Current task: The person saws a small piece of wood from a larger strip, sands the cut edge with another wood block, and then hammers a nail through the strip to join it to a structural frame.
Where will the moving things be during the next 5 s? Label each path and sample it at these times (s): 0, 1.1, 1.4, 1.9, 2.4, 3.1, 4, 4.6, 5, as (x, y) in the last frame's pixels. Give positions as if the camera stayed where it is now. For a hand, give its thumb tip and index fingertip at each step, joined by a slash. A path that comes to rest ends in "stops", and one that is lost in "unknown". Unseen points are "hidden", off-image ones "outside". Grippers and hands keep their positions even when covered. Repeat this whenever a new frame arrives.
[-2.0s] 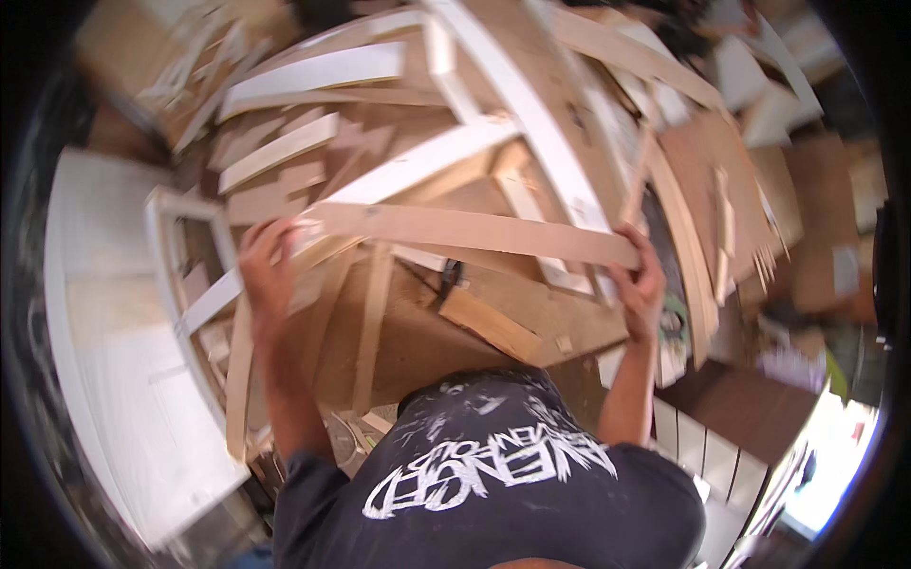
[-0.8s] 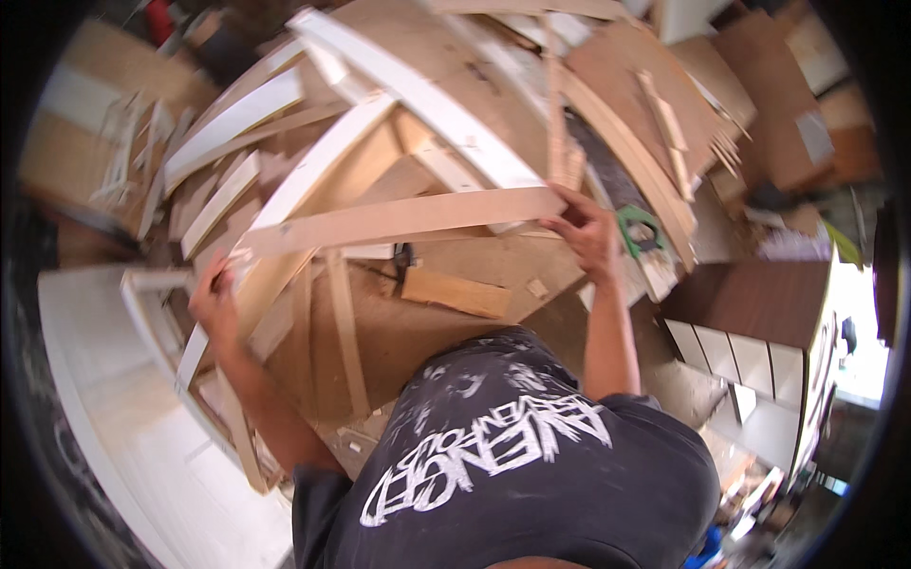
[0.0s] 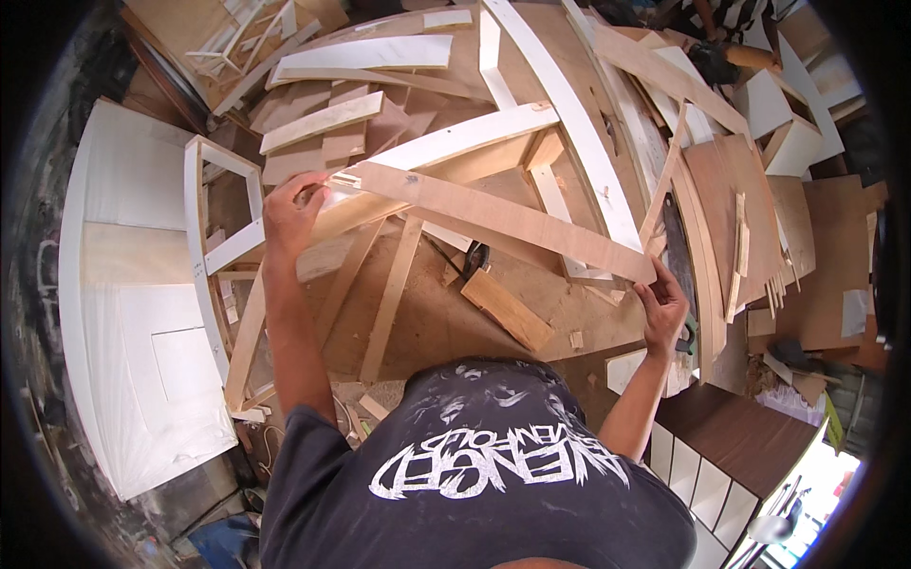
long thin plywood strip: (501, 216) (504, 221) (505, 221) (506, 218) (503, 216) (510, 215) (506, 276) (527, 379) (498, 358)
handsaw with green handle: (679, 277) (679, 277) (679, 277) (679, 277) (679, 277) (679, 277) (679, 277) (676, 277) (652, 390)
left hand: (323, 191)/(321, 175) (303, 181)/(299, 173) (308, 183)/(304, 175) (318, 180)/(313, 172) (321, 183)/(319, 170) (319, 171)/(319, 158) (493, 328)/(495, 307) (516, 400)/(531, 367) (493, 371)/(509, 347)
right hand: (634, 284)/(650, 258) (623, 282)/(633, 253) (619, 282)/(634, 251) (621, 281)/(638, 248) (623, 280)/(639, 245) (629, 290)/(650, 257) (574, 425)/(588, 412) (661, 338)/(667, 323) (629, 407)/(632, 411)

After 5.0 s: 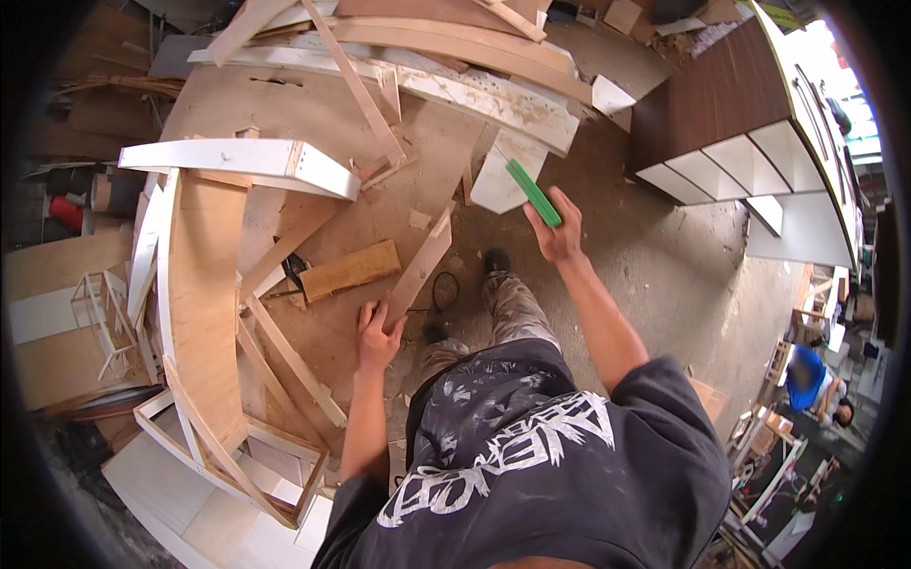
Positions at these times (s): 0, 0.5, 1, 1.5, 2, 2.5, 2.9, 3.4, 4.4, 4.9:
long thin plywood strip: (391, 306) (375, 324) (385, 319) (385, 335) stops
handsaw with green handle: (512, 171) (513, 321) (475, 356) (449, 354) (445, 349) (448, 347) (445, 349) (445, 341) (447, 339) (442, 345)
left hand: (403, 317)/(387, 290) (394, 328)/(387, 302) (409, 323)/(408, 297) (404, 337)/(404, 311) stops
right hand: (529, 206)/(540, 204) (519, 390)/(519, 392) (466, 403)/(467, 404) (443, 395)/(442, 396) (435, 389)/(434, 390) stops

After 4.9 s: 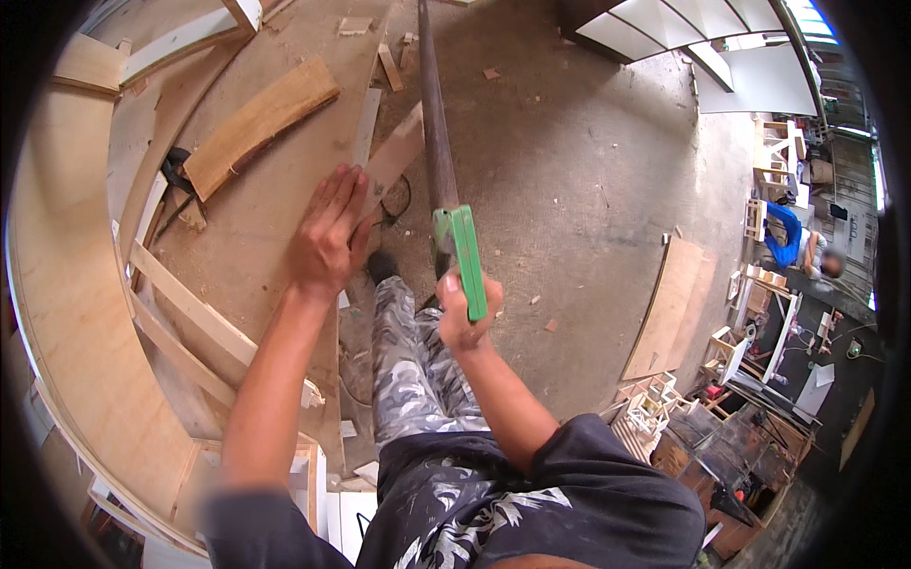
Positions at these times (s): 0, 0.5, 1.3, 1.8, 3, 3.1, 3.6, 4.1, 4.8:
handsaw with green handle: (441, 181) (441, 157) (443, 183) (441, 157) (445, 183) (445, 144) (444, 185) (439, 141) (441, 145)
right hand: (446, 275)/(446, 281) (449, 260)/(449, 273) (444, 269)/(446, 279) (444, 266)/(439, 276) (450, 257)/(450, 277) (452, 251)/(453, 270) (446, 261)/(449, 282) (446, 264)/(443, 274) (445, 272)/(436, 260)

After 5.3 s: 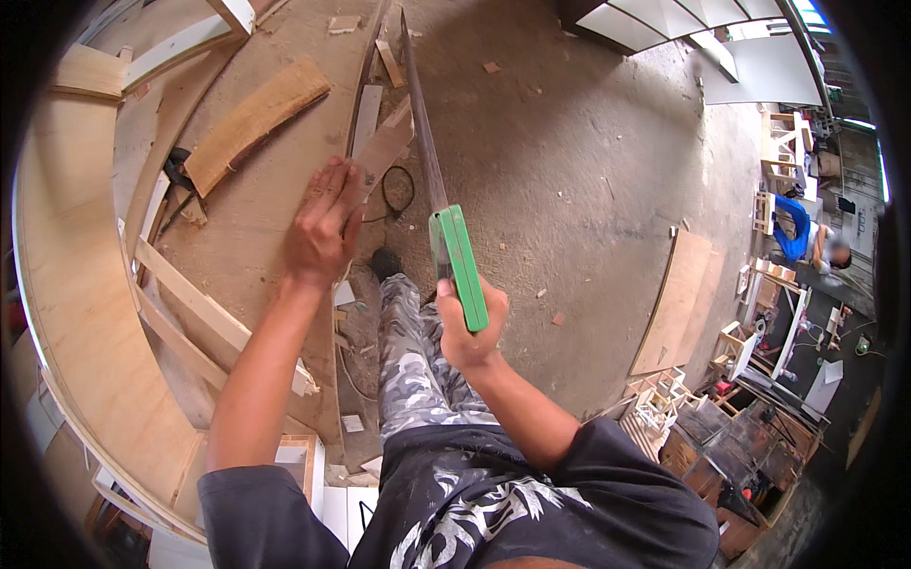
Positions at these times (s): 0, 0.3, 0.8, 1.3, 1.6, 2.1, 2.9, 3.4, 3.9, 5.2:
long thin plywood strip: (330, 211) (330, 215) (329, 216) (330, 217) (331, 217) (340, 219) stops
handsaw with green handle: (434, 185) (436, 166) (438, 152) (434, 152) (438, 139) (434, 128) (418, 88) (433, 115) (423, 82) (451, 161)
right hand: (440, 262)/(438, 272) (441, 256)/(440, 268) (456, 243)/(451, 261) (444, 245)/(445, 267) (458, 238)/(456, 255) (459, 212)/(468, 249) (447, 166)/(458, 205) (458, 176)/(468, 218) (462, 133)/(463, 178) (495, 252)/(496, 310)

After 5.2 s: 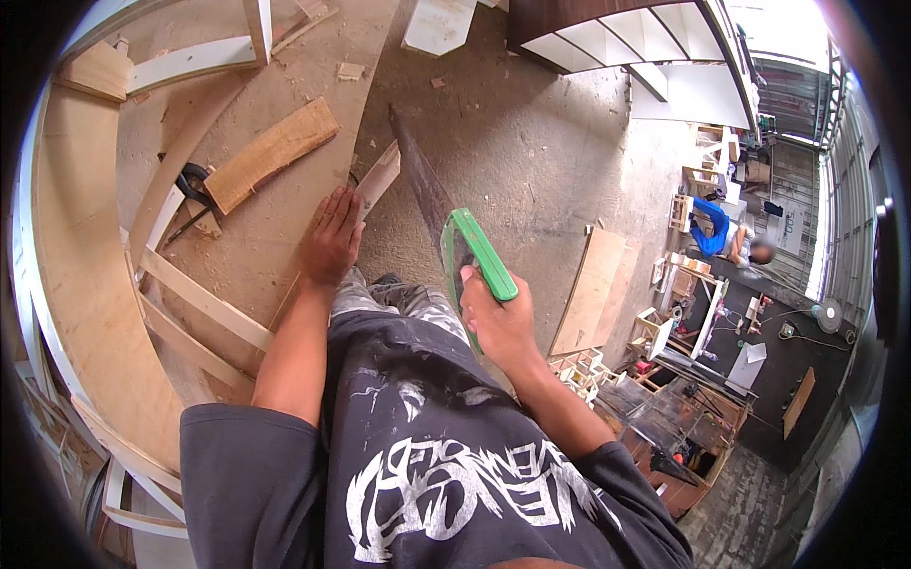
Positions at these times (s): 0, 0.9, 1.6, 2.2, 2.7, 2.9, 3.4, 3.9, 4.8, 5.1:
handsaw with green handle: (438, 211) (426, 174) (443, 216) (428, 172) (448, 208) (435, 183) (439, 189) (451, 215) (432, 179) (446, 211)
right hand: (464, 266)/(464, 298) (447, 219)/(446, 247) (464, 265)/(468, 288) (451, 225)/(449, 252) (458, 249)/(457, 273) (451, 242)/(450, 264) (450, 240)/(452, 266) (455, 251)/(455, 276) (445, 230)/(444, 251) (456, 249)/(455, 273)

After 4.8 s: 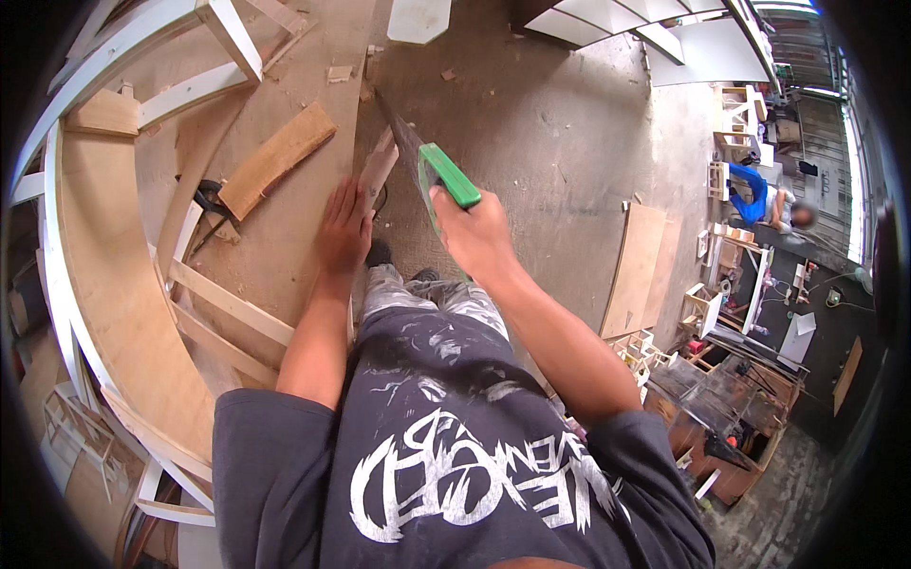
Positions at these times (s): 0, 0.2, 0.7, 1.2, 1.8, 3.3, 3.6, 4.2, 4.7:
long thin plywood strip: (346, 223) (347, 223) (347, 216) (351, 215) (359, 114) (354, 230) (342, 257) (315, 260) (307, 290)
handsaw with green handle: (413, 149) (428, 177) (411, 191) (480, 204) (484, 13) outside stops
wooden sanding block: (276, 158) (276, 158) (276, 158) (276, 158) (276, 158) (276, 158) (266, 165) (177, 239) (187, 312)
left hand: (365, 209)/(363, 180) (367, 212)/(362, 183) (367, 203)/(362, 177) (370, 210)/(364, 173) (374, 131)/(344, 90) (373, 224)/(342, 238) (361, 252)/(327, 267) (334, 267)/(295, 260) (325, 291)/(274, 290)
right hand: (443, 201)/(447, 223) (455, 218)/(460, 244) (427, 211)/(435, 233) (496, 255)/(498, 265) (499, 112)/(518, 116) (331, 118)/(293, 93) (303, 168)/(262, 143) (273, 214)/(208, 214) (272, 239)/(199, 250)

